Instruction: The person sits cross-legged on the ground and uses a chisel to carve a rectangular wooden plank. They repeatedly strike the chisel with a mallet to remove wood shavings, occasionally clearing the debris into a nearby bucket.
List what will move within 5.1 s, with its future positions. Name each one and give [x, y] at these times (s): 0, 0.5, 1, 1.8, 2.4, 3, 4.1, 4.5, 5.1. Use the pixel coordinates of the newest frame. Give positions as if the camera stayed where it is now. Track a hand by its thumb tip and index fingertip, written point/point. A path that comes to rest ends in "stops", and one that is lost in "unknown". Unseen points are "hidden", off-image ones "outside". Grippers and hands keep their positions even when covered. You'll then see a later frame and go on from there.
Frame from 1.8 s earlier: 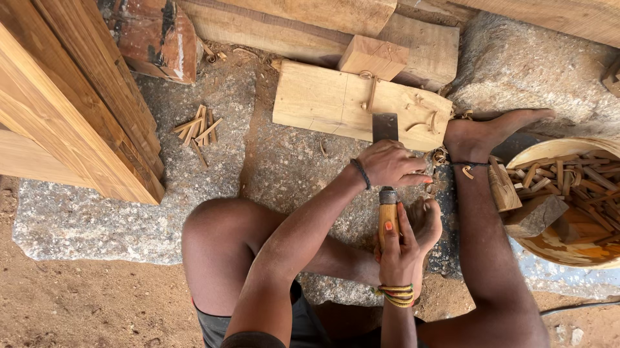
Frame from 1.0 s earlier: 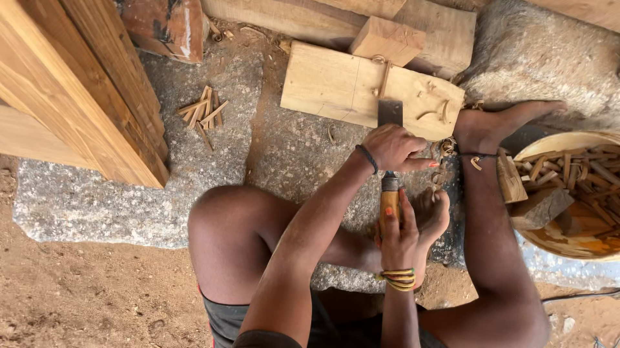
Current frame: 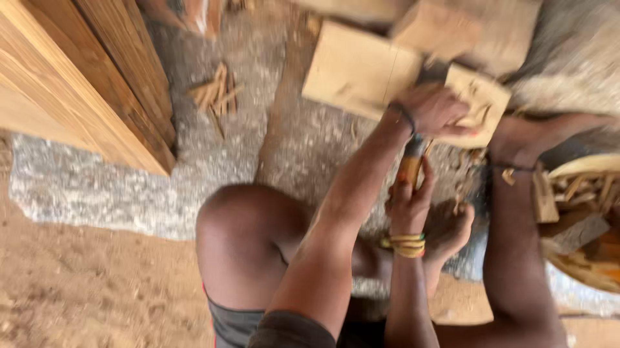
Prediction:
wide chisel with wooden handle: [417, 137] [450, 161] [437, 175] [427, 172] [425, 143] [419, 128] [433, 161] [436, 165] [432, 176]
left hand: [475, 138]/[455, 119] [505, 161]/[488, 147] [494, 170]/[471, 158] [484, 157]/[458, 150] [485, 130]/[461, 125] [477, 121]/[454, 114] [423, 93]/[423, 77] [419, 93]/[425, 36] [483, 179]/[468, 158]
right hand: [406, 175]/[422, 156] [446, 205]/[452, 185] [436, 226]/[443, 206] [421, 219]/[436, 208] [415, 189]/[430, 168] [410, 169]/[421, 153] [419, 202]/[419, 191] [425, 207]/[424, 195] [432, 226]/[434, 215]

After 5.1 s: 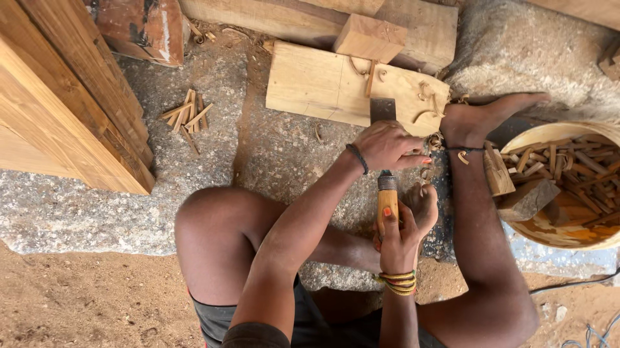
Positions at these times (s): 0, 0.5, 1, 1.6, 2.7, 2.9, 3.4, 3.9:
wide chisel with wooden handle: [386, 168] [381, 170] [377, 135] [399, 151] [390, 165] [391, 164] [387, 165] [379, 157]
left hand: [427, 164]/[415, 150] [425, 150]/[405, 148] [426, 120]/[406, 122] [443, 147]/[425, 140] [431, 153]/[416, 148] [431, 150]/[413, 148] [430, 150]/[407, 145] [425, 145]/[403, 143]
right hand: [390, 209]/[393, 202] [383, 206]/[385, 204] [372, 167]/[368, 173] [402, 188]/[392, 188] [399, 202]/[396, 199] [401, 202]/[397, 197] [395, 202]/[390, 200] [377, 194]/[375, 198]

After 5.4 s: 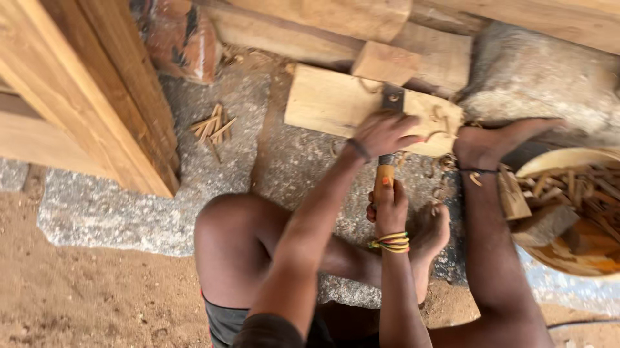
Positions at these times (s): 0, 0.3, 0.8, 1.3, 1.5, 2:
wide chisel with wooden handle: [387, 150] [406, 166] [399, 174] [401, 177] [406, 179] [400, 185]
left hand: [420, 139]/[415, 119] [394, 123]/[386, 98] [385, 121]/[382, 109] [382, 120]/[387, 99] [380, 118]/[384, 87] [437, 178]/[442, 147]
right hand: [387, 179]/[378, 185] [404, 201]/[395, 202] [397, 215]/[393, 209] [400, 216]/[393, 212] [405, 217]/[396, 215] [409, 225]/[403, 220]

